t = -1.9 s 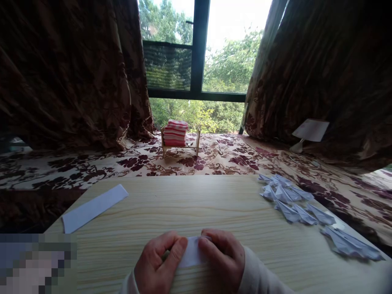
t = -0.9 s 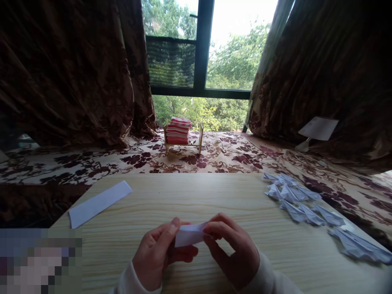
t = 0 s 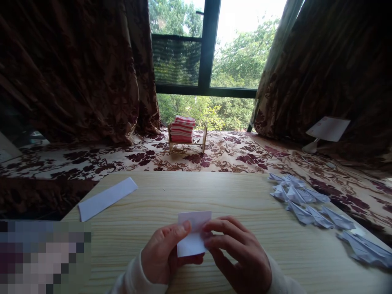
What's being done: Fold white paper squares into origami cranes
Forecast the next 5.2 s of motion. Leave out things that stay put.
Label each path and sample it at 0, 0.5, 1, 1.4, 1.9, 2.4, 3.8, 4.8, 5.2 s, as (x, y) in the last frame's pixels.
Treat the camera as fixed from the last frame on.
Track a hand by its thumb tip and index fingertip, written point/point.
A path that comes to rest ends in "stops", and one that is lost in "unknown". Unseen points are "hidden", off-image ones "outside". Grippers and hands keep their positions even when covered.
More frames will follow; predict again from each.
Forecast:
small white paper sheet: (194, 234) (194, 230) (194, 229) (199, 224) (201, 225) (201, 226) stops
left hand: (192, 220)/(202, 227) (188, 214)/(200, 223) (189, 216)/(198, 233) (196, 232)/(204, 239) (208, 240)/(212, 242) (209, 243)/(214, 239) (211, 243)/(211, 258) (210, 246)/(211, 255) (212, 246)/(212, 254)
right hand: (214, 246)/(205, 249) (208, 254)/(201, 248) (213, 250)/(201, 247) (218, 244)/(204, 242) (212, 248)/(205, 248) (210, 251)/(206, 250) (211, 249)/(208, 252) (213, 246)/(208, 251) (212, 249)/(208, 252)

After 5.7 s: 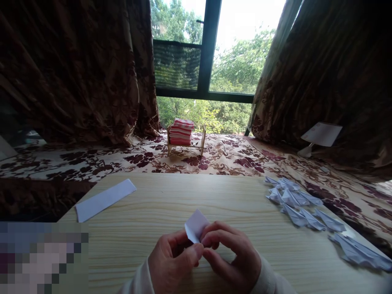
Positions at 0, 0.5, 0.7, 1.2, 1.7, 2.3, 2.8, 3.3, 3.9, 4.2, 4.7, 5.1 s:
left hand: (207, 244)/(208, 253) (207, 246)/(211, 250) (207, 248)/(211, 249) (206, 249)/(212, 251) (204, 247)/(207, 257) (205, 246)/(208, 252) (205, 243)/(205, 256) (207, 250)/(209, 259) (192, 229)/(198, 247) (193, 230)/(202, 248) (192, 230)/(199, 246) (194, 233)/(201, 244)
right hand: (205, 252)/(203, 251) (208, 251)/(205, 252) (208, 250)/(205, 253) (207, 254)/(204, 252) (209, 257)/(203, 251) (209, 248)/(205, 253) (210, 245)/(205, 256) (207, 250)/(204, 261) (212, 264)/(198, 248) (211, 261)/(197, 249) (207, 258)/(207, 265) (208, 250)/(206, 255)

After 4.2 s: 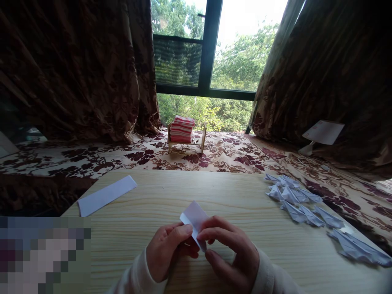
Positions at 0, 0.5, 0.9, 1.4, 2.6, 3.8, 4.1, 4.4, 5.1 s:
small white paper sheet: (196, 224) (195, 224) (196, 223) (193, 218) (186, 227) (196, 234) stops
left hand: (193, 224)/(202, 242) (192, 225)/(199, 239) (194, 227)/(202, 238) (195, 232)/(202, 239) (186, 249)/(193, 240) (197, 259)/(195, 237) (196, 259)/(195, 235) (195, 261)/(196, 238) (196, 263)/(197, 241)
right hand: (211, 254)/(197, 242) (207, 251)/(207, 258) (208, 243)/(206, 248) (198, 238)/(194, 240) (189, 241)/(188, 247) (197, 253)/(195, 254) (199, 250)/(193, 254) (197, 253)/(194, 255) (195, 250)/(193, 253)

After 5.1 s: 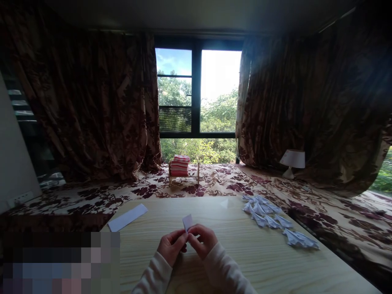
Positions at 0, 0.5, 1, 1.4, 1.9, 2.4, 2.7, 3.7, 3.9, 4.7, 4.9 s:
left hand: (188, 233)/(190, 231) (187, 232)/(190, 235) (185, 231)/(189, 238) (185, 231)/(187, 241) (187, 232)/(188, 241) (186, 233)/(188, 242) (184, 233)/(187, 242) (180, 233)/(187, 245) (183, 228)/(186, 241) (185, 231)/(188, 234) (186, 232)/(188, 239)
right hand: (189, 235)/(188, 238) (189, 233)/(188, 238) (188, 241)/(186, 241) (189, 238)/(187, 241) (189, 235)/(189, 242) (189, 238)/(190, 243) (190, 237)/(190, 243) (189, 238)/(191, 242) (189, 238)/(189, 238) (188, 237)/(189, 229) (188, 237)/(189, 230)

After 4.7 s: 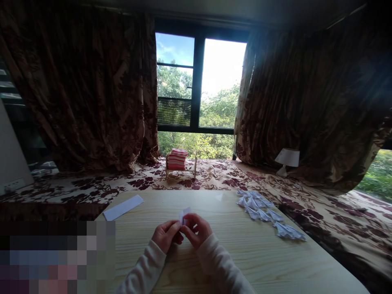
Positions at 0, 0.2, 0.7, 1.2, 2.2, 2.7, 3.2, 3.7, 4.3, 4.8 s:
small white paper sheet: (184, 219) (184, 218) (183, 219) (182, 221) (180, 223) (181, 222) (182, 222) (183, 225) (175, 245) (177, 280)
right hand: (184, 228)/(184, 220) (184, 228)/(184, 221) (185, 227)/(184, 222) (184, 229)/(182, 225) (181, 230)/(180, 230) (183, 226)/(180, 228) (184, 225)/(182, 227) (185, 225)/(185, 231) (182, 224)/(185, 230) (184, 254)/(187, 255)

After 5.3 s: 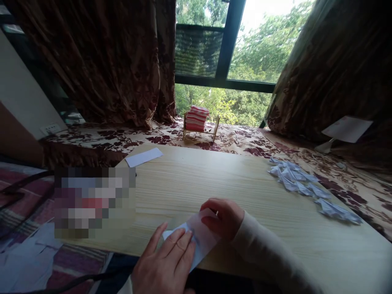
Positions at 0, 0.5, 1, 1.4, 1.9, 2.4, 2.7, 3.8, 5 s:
small white paper sheet: (196, 238) (191, 247) (190, 251) stops
left hand: (188, 274)/(198, 249) (187, 267)/(198, 239) (185, 263)/(196, 237) (183, 265)/(197, 237) (183, 266)/(197, 238) (184, 269)/(193, 241) (182, 268)/(193, 240) (182, 273)/(193, 242) (178, 272)/(191, 242)
right hand: (205, 220)/(200, 217) (202, 223)/(197, 226) (202, 231)/(198, 239) (205, 241)/(199, 242) (204, 244)/(197, 247) (202, 243)/(200, 251) (203, 246)/(200, 255) (207, 253)/(195, 253) (211, 256)/(196, 248)

